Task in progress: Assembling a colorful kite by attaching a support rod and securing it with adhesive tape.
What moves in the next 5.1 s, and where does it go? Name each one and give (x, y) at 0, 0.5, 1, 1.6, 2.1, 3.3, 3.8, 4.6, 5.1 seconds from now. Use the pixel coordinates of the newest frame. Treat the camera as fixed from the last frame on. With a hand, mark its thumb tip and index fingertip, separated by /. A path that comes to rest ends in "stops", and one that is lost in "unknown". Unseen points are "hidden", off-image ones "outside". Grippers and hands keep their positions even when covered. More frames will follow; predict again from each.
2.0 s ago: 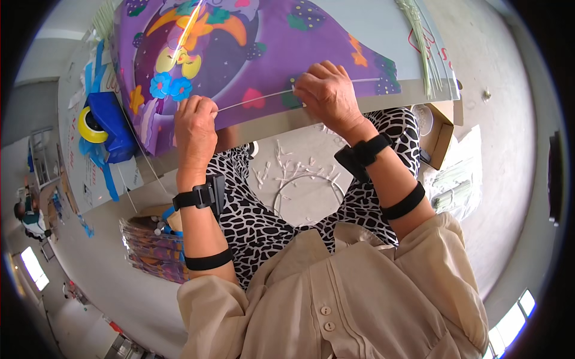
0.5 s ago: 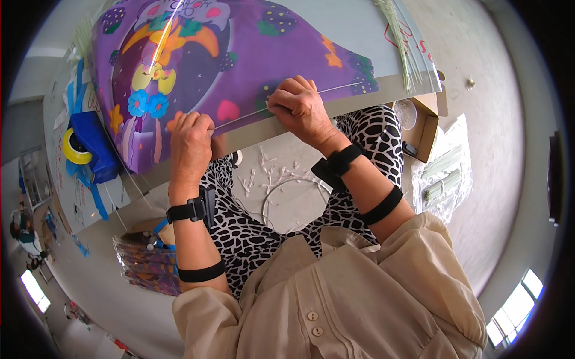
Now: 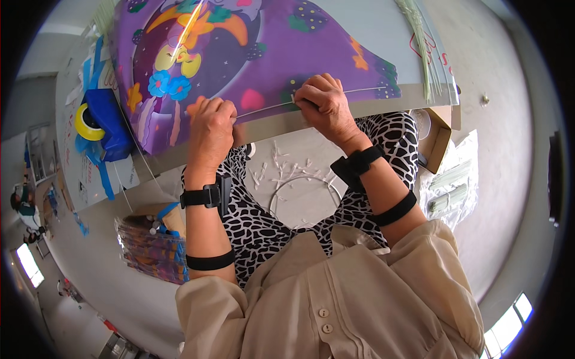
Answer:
thin white support rod: hidden hidden (149, 150) (162, 194) (169, 207) (174, 197) (168, 173) (170, 187) (154, 180)
left hand: (227, 116)/(230, 117) (193, 131)/(189, 127) (160, 161)/(165, 174) (176, 225)/(188, 228) (108, 140)/(110, 141) (225, 271)/(226, 275) (229, 273)/(230, 276) (226, 274)/(227, 279) (220, 282)/(219, 284)
right hand: (302, 102)/(302, 101) (304, 100)/(303, 100) (267, 117)/(262, 108) (171, 201)/(177, 206) (175, 211)/(180, 218) (177, 204)/(184, 209) (131, 114)/(135, 111) (125, 143)/(130, 144) (116, 157)/(115, 154)

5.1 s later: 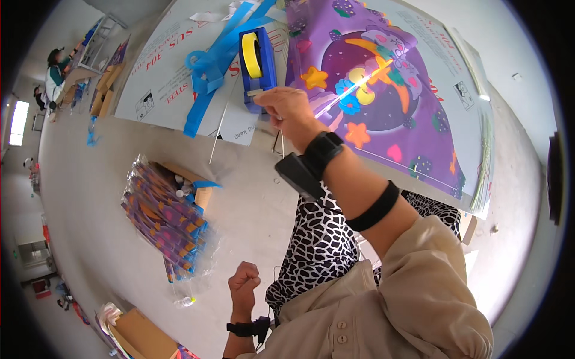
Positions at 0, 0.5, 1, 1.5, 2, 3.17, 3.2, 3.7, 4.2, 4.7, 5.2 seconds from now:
thin white support rod: (282, 153) (389, 220) (425, 195) (422, 178) (419, 178) (414, 176) (413, 176) (413, 176) (413, 176) (411, 175) (416, 174)
left hand: (258, 280)/(256, 282) (287, 247)/(284, 247) (325, 179)/(327, 173) (338, 137)/(334, 141) (337, 139)/(334, 143) (338, 141)/(333, 140) (338, 141)/(334, 140) (339, 141)/(334, 139) (334, 142)/(330, 140) (328, 137)/(320, 136) (386, 185)/(395, 158)
right hand: (256, 103)/(259, 100) (466, 174)/(468, 175) (457, 204)/(458, 207) (453, 191)/(452, 192) (454, 190)/(453, 192) (455, 189)/(455, 193) (455, 189)/(455, 193) (455, 189)/(454, 193) (454, 189)/(455, 194) (453, 191)/(455, 194) (403, 193)/(426, 170)

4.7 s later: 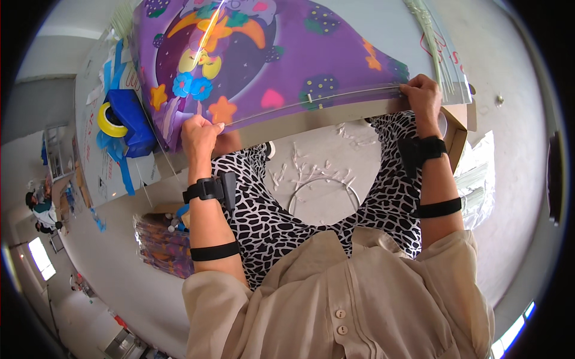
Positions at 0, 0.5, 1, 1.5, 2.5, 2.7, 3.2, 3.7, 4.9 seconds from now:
small piece of clear tape: hidden hidden hidden hidden hidden hidden hidden (132, 144) (292, 83)
left hand: (218, 125)/(210, 130) (299, 133)/(283, 101) (180, 150)/(170, 144) (169, 148)/(168, 149) (124, 143)/(124, 148) (139, 150)/(139, 157) (124, 147)/(118, 148) (128, 147)/(121, 151) (299, 99)/(293, 90)
right hand: (403, 86)/(409, 89) (326, 129)/(335, 88) (376, 123)/(391, 77) (318, 124)/(307, 98) (336, 140)/(328, 128) (335, 139)/(327, 129) (334, 140)/(327, 131) (335, 140)/(329, 131) (346, 96)/(343, 92)

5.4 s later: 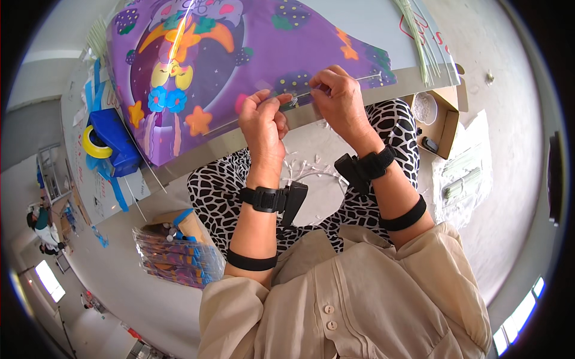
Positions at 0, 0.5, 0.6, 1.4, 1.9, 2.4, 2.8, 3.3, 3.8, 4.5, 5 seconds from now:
small piece of clear tape: (265, 85) (264, 85) (266, 84) (232, 59) (265, 98) (273, 102) (274, 100) (273, 99) (267, 96) (272, 95) (273, 97)
left hand: (275, 100)/(269, 92) (274, 96)/(272, 92) (275, 95)/(273, 92) (245, 74)/(237, 67) (263, 108)/(268, 106) (266, 109)/(275, 108) (268, 106)/(276, 105) (274, 102)/(272, 101) (261, 99)/(260, 98) (272, 100)/(272, 100) (272, 100)/(272, 100)
right hand: (319, 89)/(315, 86) (302, 100)/(309, 91) (300, 102)/(309, 89) (296, 98)/(308, 88) (298, 89)/(306, 81) (291, 87)/(307, 81) stops

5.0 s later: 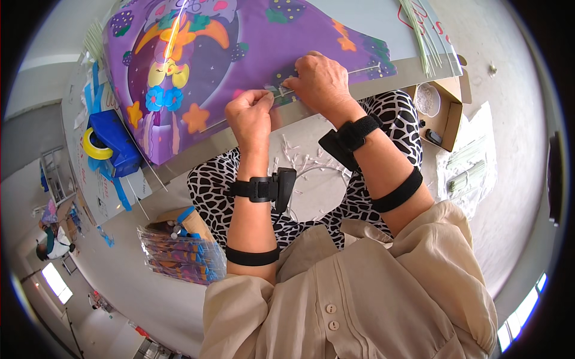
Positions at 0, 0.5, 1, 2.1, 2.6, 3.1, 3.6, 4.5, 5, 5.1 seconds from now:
left hand: (270, 94)/(270, 94) (270, 95)/(269, 96) (266, 95)/(262, 98) (299, 115)/(273, 89) (302, 113)/(272, 85) (302, 114)/(272, 85) (297, 129)/(275, 91) (238, 143)/(227, 128) (237, 119)/(225, 106) (237, 114)/(228, 104)
right hand: (288, 83)/(303, 76) (288, 83)/(304, 76) (287, 82)/(303, 75) (286, 82)/(304, 79) (292, 84)/(302, 78) (291, 83)/(303, 77) (290, 90)/(305, 77) (373, 52)/(377, 50) (380, 42)/(388, 44) (379, 38)/(386, 43)

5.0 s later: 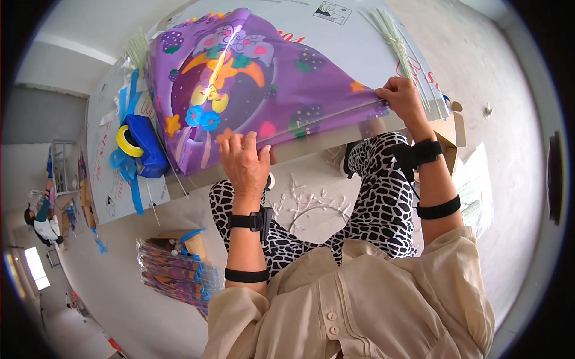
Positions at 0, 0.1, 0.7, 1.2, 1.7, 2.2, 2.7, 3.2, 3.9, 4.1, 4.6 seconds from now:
purple printed kite sheet: (253, 94) (253, 94) (244, 83) (252, 94) (257, 97) stops
thin white support rod: hidden hidden hidden hidden hidden (332, 111) (305, 118) (303, 132) stops
left hand: (262, 147)/(253, 135) (262, 143)/(257, 133) (241, 118)/(237, 118) (156, 107)/(156, 106) (184, 104)/(179, 97) (296, 162)/(297, 164) (235, 146)/(237, 142) (234, 153)/(234, 152) (243, 149)/(244, 149) stops
right hand: (379, 93)/(386, 95) (378, 90)/(384, 93) (388, 95)/(386, 97) (410, 93)/(415, 96) (409, 88)/(409, 92) (307, 152)/(308, 156) (321, 117)/(318, 112) (311, 131)/(310, 131) stops

